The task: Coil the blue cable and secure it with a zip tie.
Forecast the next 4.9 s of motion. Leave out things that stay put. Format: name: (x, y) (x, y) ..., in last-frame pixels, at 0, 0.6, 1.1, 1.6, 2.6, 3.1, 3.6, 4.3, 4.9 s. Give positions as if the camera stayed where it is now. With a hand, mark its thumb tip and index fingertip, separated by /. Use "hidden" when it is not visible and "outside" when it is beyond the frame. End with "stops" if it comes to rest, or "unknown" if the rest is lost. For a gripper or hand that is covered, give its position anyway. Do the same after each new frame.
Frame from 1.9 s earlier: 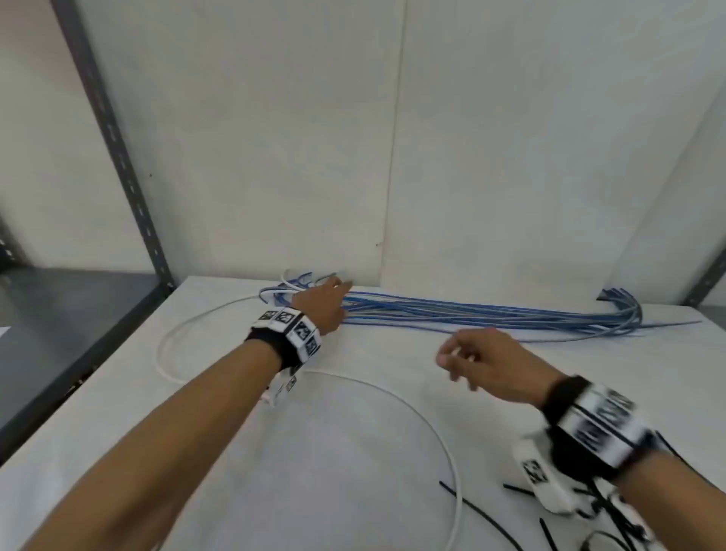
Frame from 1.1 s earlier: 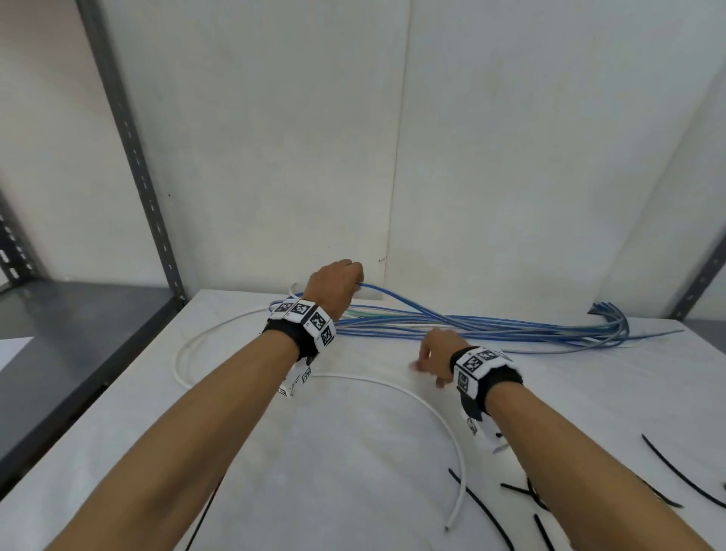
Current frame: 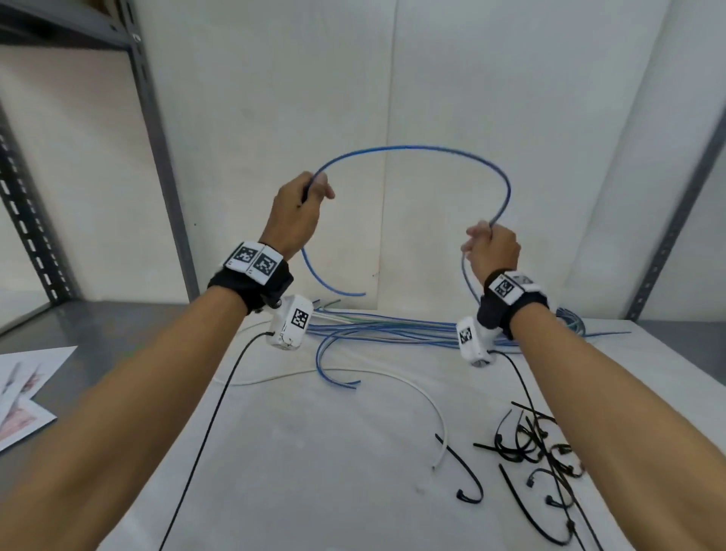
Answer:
blue cable: (425, 148) (390, 210) (361, 256) (373, 343) (389, 329) (389, 309) (379, 297) (374, 326) (378, 319)
left hand: (319, 174)/(325, 197) (295, 231)/(306, 253) (304, 277)/(316, 291) (354, 285)/(345, 265) (354, 305)/(354, 296) (365, 302)/(365, 293) (368, 293)/(369, 284) (377, 306)/(381, 317) (375, 290)/(373, 312)
right hand: (485, 221)/(466, 234) (399, 311)/(411, 310) (385, 292)/(385, 289) (390, 320)/(401, 307) (421, 298)/(419, 288) (417, 290)/(415, 290) (396, 296)/(397, 283) (387, 308)/(384, 304) (394, 297)/(394, 295)

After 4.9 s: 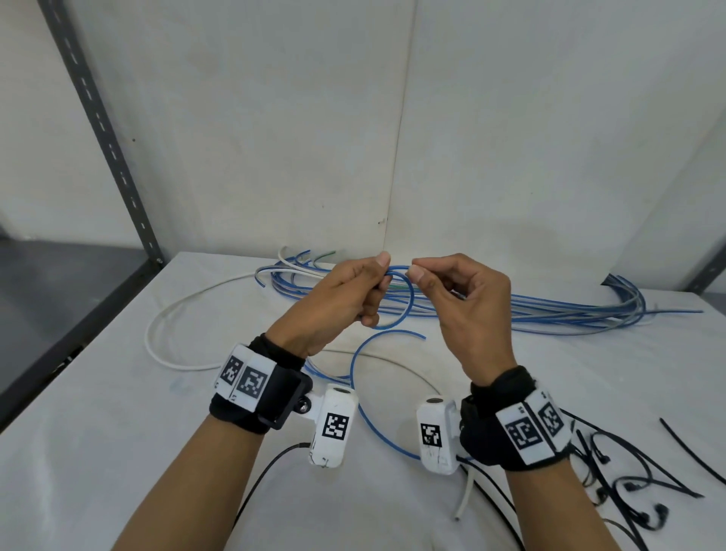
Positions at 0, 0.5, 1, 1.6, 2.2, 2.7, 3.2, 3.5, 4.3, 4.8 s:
blue cable: (389, 301) (395, 279) (396, 297) (392, 302) (388, 296) (378, 265) (388, 304) (388, 273) (392, 304) (378, 259)
left hand: (387, 255)/(382, 290) (378, 248)/(383, 273) (379, 251)/(378, 283) (379, 255)/(370, 285) (379, 245)/(378, 285) (345, 219)/(346, 258) (389, 251)/(375, 292) (371, 237)/(370, 266) (399, 269)/(391, 301) (355, 220)/(362, 253)
right hand: (417, 268)/(417, 265) (421, 266)/(419, 259) (417, 276)/(407, 266) (412, 278)/(407, 273) (407, 280)/(409, 275) (408, 271)/(412, 262) (409, 283)/(406, 273) (425, 264)/(417, 244) (417, 279)/(411, 273) (408, 268)/(414, 266)

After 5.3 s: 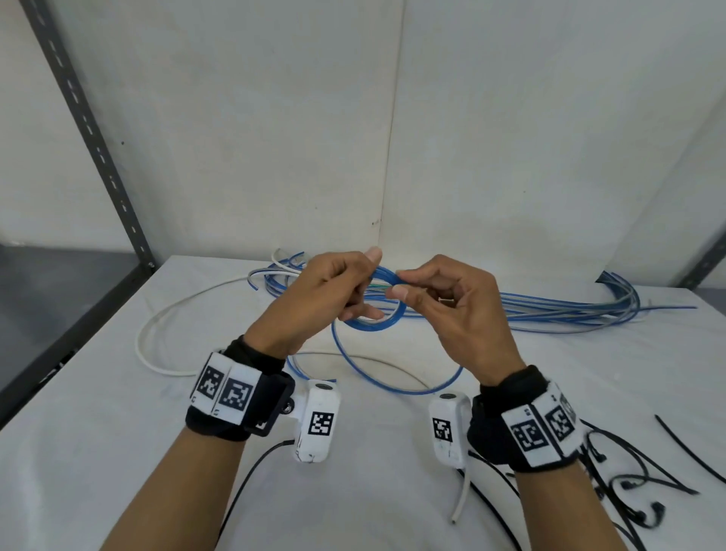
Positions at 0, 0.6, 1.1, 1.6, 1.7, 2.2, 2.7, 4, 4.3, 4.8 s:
blue cable: (375, 300) (359, 253) (383, 305) (371, 262) (380, 263) (385, 325) (380, 287) (377, 297) (359, 264) (389, 310)
left hand: (376, 253)/(360, 293) (320, 207)/(327, 246) (382, 251)/(373, 291) (338, 217)/(351, 256) (347, 220)/(366, 260) (384, 302)/(385, 304) (367, 272)/(371, 265) (368, 238)/(358, 278) (333, 217)/(334, 256) (380, 262)/(389, 304)
right hand: (397, 291)/(400, 285) (390, 275)/(401, 268) (416, 288)/(414, 277) (408, 267)/(410, 250) (416, 265)/(418, 247) (407, 298)/(400, 289) (409, 274)/(407, 260) (411, 275)/(399, 258) (398, 274)/(397, 246) (415, 294)/(405, 272)

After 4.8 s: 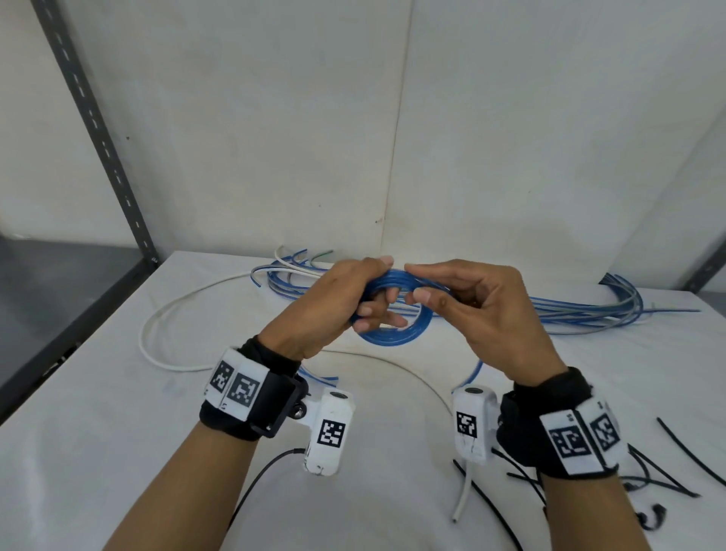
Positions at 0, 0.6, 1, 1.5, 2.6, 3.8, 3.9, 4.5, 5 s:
blue cable: (394, 308) (370, 259) (386, 313) (376, 265) (378, 281) (414, 333) (420, 339) (409, 351) (405, 344)
black zip tie: (495, 510) (495, 510) (495, 510) (495, 510) (495, 510) (495, 510) (495, 510) (495, 510) (466, 457)
left hand: (385, 260)/(393, 302) (341, 229)/(351, 249) (379, 253)/(377, 293) (350, 222)/(355, 256) (354, 225)/(358, 271) (413, 287)/(412, 325) (420, 296)/(417, 335) (413, 309)/(402, 338) (406, 302)/(396, 333)
right hand: (420, 293)/(410, 270) (410, 268)/(416, 238) (412, 293)/(404, 270) (413, 267)/(415, 251) (408, 278)/(411, 254) (436, 309)/(428, 289) (440, 317)/(431, 297) (427, 422)/(450, 423) (441, 398)/(454, 399)

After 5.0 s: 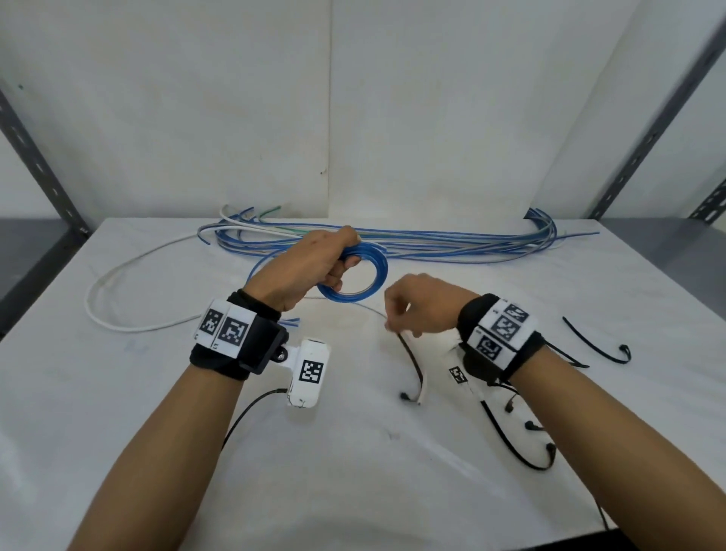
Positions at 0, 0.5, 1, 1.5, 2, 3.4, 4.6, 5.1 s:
blue cable: (354, 272) (334, 237) (333, 238) (332, 230) (323, 241) (336, 240) (370, 268) (343, 257)
black zip tie: (416, 367) (382, 250) (355, 223) (344, 235) (343, 240) (357, 220) (389, 201) (359, 198)
left hand: (352, 235)/(345, 263) (328, 216)/(332, 244) (328, 214)/(329, 230) (331, 204)/(341, 212) (332, 209)/(342, 218) (346, 212)/(347, 227) (378, 226)/(374, 247) (350, 225)/(349, 243)
right hand: (391, 320)/(402, 318) (401, 199)/(402, 201) (385, 197)/(393, 197) (355, 221)/(362, 219) (354, 224)/(374, 217) (363, 217)/(369, 204) (402, 168)/(401, 172) (371, 168)/(373, 178)

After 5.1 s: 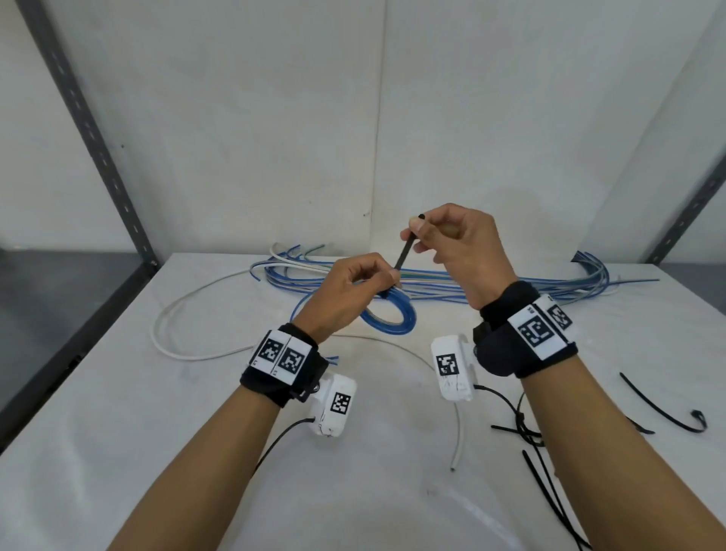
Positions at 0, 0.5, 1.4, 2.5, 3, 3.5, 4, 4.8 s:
blue cable: (389, 309) (276, 328) (91, 458) (122, 448) stops
black zip tie: (405, 251) (289, 261) (132, 383) (152, 377) stops
blue cable: hidden hidden hidden (337, 276) (403, 216) (462, 193) (486, 145) (418, 215)
left hand: (393, 272)/(392, 289) (317, 289)/(315, 279) (146, 390)/(141, 394) (298, 293)/(296, 302) (337, 228)/(344, 228) (356, 244)/(369, 240) (355, 244)/(365, 238) (324, 231)/(341, 235)
right hand: (415, 220)/(417, 229) (313, 206)/(336, 222) (190, 408)/(200, 405) (309, 343)/(321, 338) (449, 295)/(486, 273) (501, 253)/(486, 253) (522, 152)/(492, 154) (432, 252)/(491, 208)

